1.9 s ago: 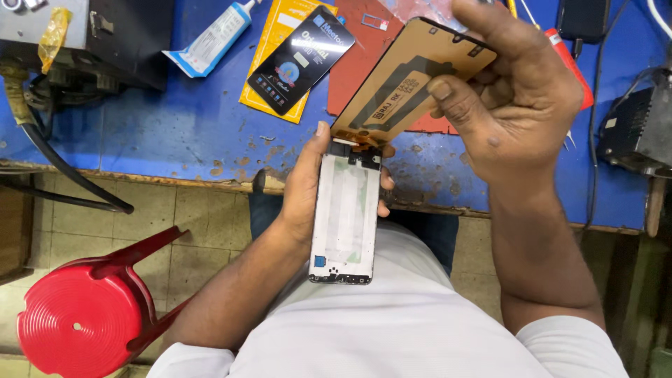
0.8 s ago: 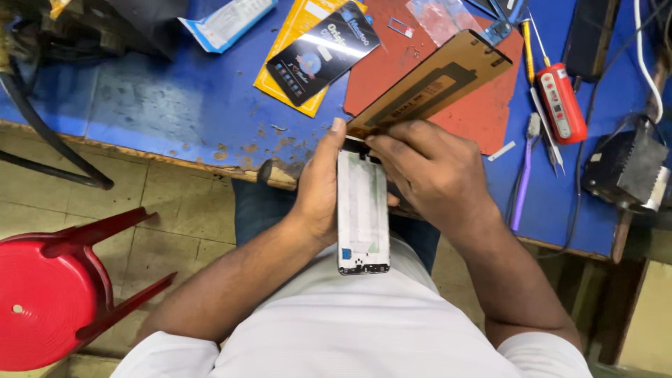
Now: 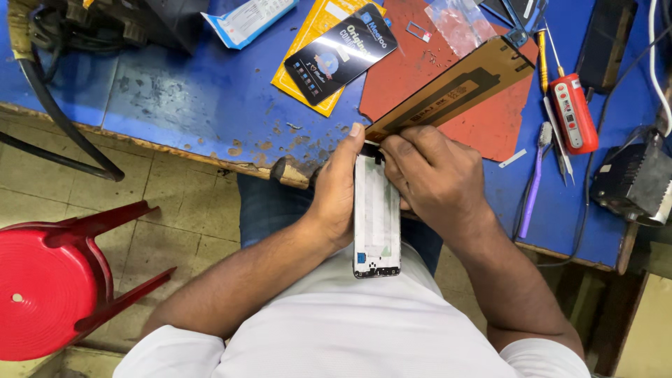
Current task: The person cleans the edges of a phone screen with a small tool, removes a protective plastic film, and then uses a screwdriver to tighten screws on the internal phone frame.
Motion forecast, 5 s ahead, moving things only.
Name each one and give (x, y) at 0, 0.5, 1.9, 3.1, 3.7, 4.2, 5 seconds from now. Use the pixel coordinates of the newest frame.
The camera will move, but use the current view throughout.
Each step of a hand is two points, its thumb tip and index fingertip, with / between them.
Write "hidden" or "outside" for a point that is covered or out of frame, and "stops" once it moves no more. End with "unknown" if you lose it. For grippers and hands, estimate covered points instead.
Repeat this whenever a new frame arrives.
phone frame with silver plate: (377, 212) (374, 210) (376, 212) (375, 215) (373, 214) (374, 221) (375, 227)
gold-backed phone screen: (447, 89) (442, 91) (448, 84) (450, 92) (442, 79) (421, 81) (434, 74)
left hand: (353, 126)/(396, 139) (348, 126)/(391, 141) (354, 127)/(396, 139) (355, 131)/(395, 142) (352, 126)/(405, 140) (357, 130)/(415, 139) (366, 138)/(411, 142)
right hand: (387, 151)/(388, 139) (384, 151)/(385, 140) (378, 145)/(393, 136) (379, 145)/(394, 142) (432, 117)/(440, 80) (431, 104)/(427, 85) (447, 95)/(440, 74)

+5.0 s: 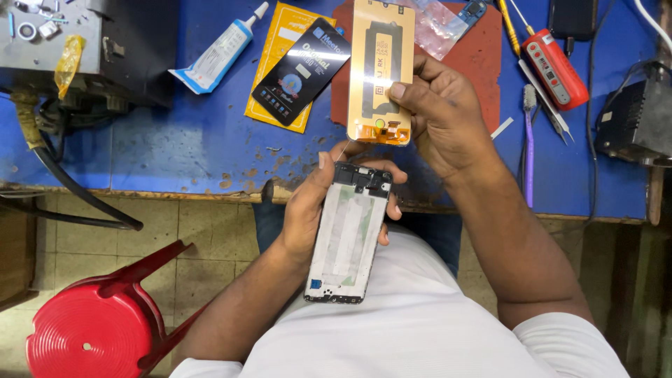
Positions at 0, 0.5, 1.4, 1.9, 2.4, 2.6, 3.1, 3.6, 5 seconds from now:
phone frame with silver plate: (349, 233) (329, 230) (302, 173) (308, 174) (303, 161) (310, 160) (299, 167) (304, 170) (351, 137)
gold-backed phone screen: (381, 69) (401, 64) (420, 41) outside hidden hidden hidden hidden hidden
red electric glue-removal tool: (554, 69) (554, 69) (554, 69) (554, 69) (554, 69) (554, 69) (554, 69) (554, 69) (550, 49)
left hand: (317, 150)/(372, 142) (289, 150)/(352, 136) (242, 119)/(302, 99) (251, 112)/(310, 98) (240, 102)/(297, 82) (252, 98)/(308, 80) (233, 108)/(296, 83) (242, 111)/(306, 86) (349, 186)/(330, 73)
right hand: (397, 87)/(389, 67) (418, 76)/(408, 51) (433, 67)/(437, 22) outside unknown

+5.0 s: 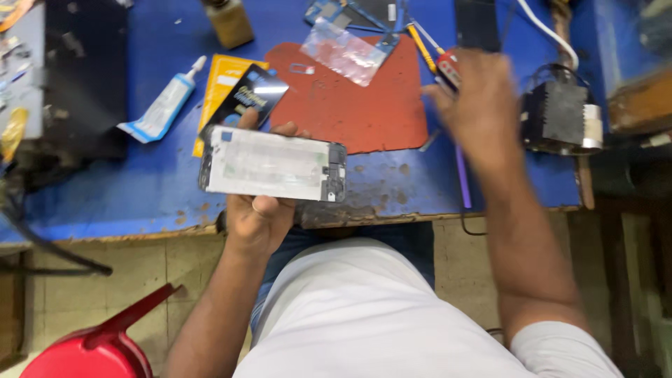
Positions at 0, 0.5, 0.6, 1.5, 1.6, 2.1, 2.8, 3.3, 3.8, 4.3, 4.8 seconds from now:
phone frame with silver plate: (273, 165) (231, 164) (231, 159) (239, 157) (240, 157) (245, 157) (246, 156) (206, 161) (190, 168) (193, 168) (198, 169)
red electric glue-removal tool: (449, 69) (475, 76) (424, 144) (359, 209) (357, 210) (351, 215) (337, 223) (356, 213) (352, 218) stops
left hand: (265, 205)/(256, 115) (175, 181)/(245, 119) (173, 169)/(251, 125) (187, 157)/(257, 135) (188, 157)/(258, 136) (195, 155)/(261, 134) (195, 155)/(263, 133) (169, 200)/(213, 118) (191, 219)/(194, 121) (189, 230)/(190, 123) (199, 226)/(197, 130)
right hand: (420, 103)/(441, 65) (454, 105)/(466, 66) (412, 164)/(412, 124) (365, 204)/(352, 189) (363, 206)/(351, 190) (357, 211)/(345, 196) (345, 223)/(331, 205) (356, 222)/(345, 188) (356, 228)/(346, 195) (353, 229)/(343, 196) (350, 229)/(341, 196)

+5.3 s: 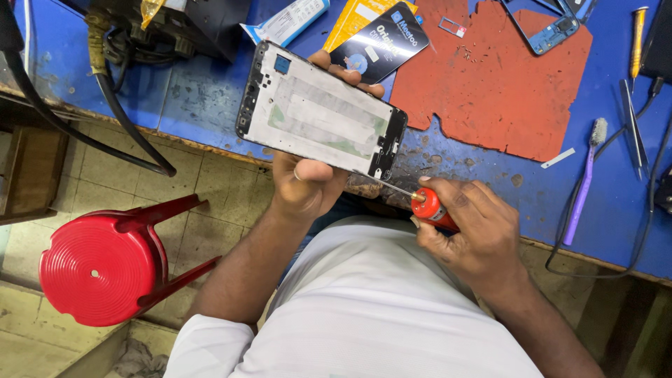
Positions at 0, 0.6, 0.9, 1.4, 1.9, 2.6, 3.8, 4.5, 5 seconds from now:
phone frame with silver plate: (321, 111) (324, 116) (325, 122) (331, 128) (335, 130) (345, 136) (362, 142) (359, 142) (346, 108)
red electric glue-removal tool: (433, 209) (427, 206) (423, 204) (416, 205) (418, 206) (422, 209) (413, 212) (415, 217) (421, 223)
left hand: (320, 176)/(323, 64) (326, 179)/(326, 70) (331, 181)/(325, 73) (337, 184)/(330, 81) (339, 186)/(338, 87) (348, 195)/(349, 93) (369, 202)/(359, 104) (393, 188)/(340, 97) (394, 141)/(317, 99)
right hand: (419, 215)/(428, 181) (415, 212)/(422, 178) (411, 210)/(417, 174) (405, 211)/(411, 175) (408, 210)/(416, 177) (413, 213)/(421, 176) (404, 213)/(410, 178) (407, 219)/(411, 183) (412, 227)/(416, 191)

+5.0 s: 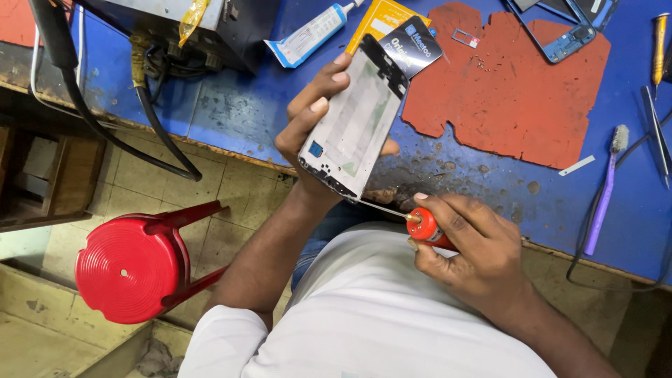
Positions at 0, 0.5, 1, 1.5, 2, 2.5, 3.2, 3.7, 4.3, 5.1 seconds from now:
phone frame with silver plate: (354, 119) (342, 109) (343, 114) (357, 156) (346, 185) (341, 183) (340, 186) (337, 188) (335, 186) (363, 172)
red electric glue-removal tool: (429, 229) (431, 234) (427, 237) (533, 177) (543, 142) (539, 156) (522, 164) (503, 171) (480, 180) (462, 182)
left hand: (401, 149)/(327, 111) (391, 126)/(316, 121) (390, 124)/(323, 134) (312, 159)/(388, 120) (321, 150)/(394, 176) (319, 151)/(392, 170) (323, 149)/(393, 182) (324, 151)/(390, 185) (319, 147)/(393, 177) (342, 137)/(397, 154)
right hand: (420, 233)/(424, 197) (420, 247)/(421, 205) (415, 250)/(416, 207) (511, 179)/(535, 142) (538, 131)/(533, 108) (536, 150)/(534, 128) (522, 147)/(510, 137) (501, 159)/(489, 145) (480, 170)/(466, 153) (469, 181)/(456, 157)

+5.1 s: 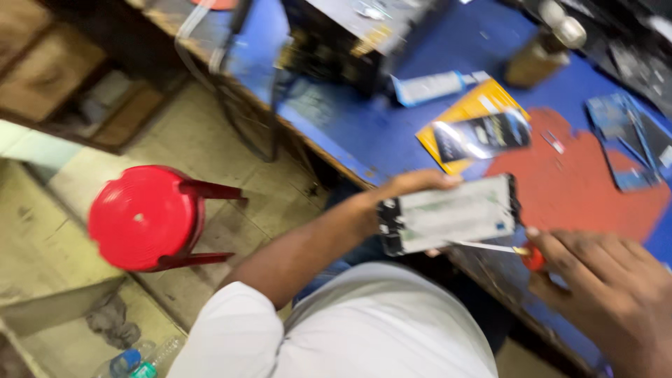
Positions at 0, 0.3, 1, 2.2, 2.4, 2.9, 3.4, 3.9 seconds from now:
phone frame with silver plate: (448, 214) (453, 209) (461, 199) (460, 154) (459, 155) (471, 158) (551, 192) (533, 213)
red electric glue-removal tool: (536, 257) (525, 250) (506, 246) (489, 267) (487, 269) (486, 271) outside (655, 281)
left hand: (451, 178)/(480, 212) (458, 173)/(490, 208) (464, 160)/(491, 184) (441, 125)/(494, 143) (435, 126)/(490, 140) (442, 133)/(495, 145) (534, 224)/(567, 165) (518, 241)/(580, 202)
right hand: (538, 260)/(542, 235) (528, 264)/(528, 227) (507, 258)/(507, 225) (479, 274)/(493, 243) (475, 278)/(491, 245) (475, 279)/(493, 245) (641, 286)/outside (629, 274)/outside

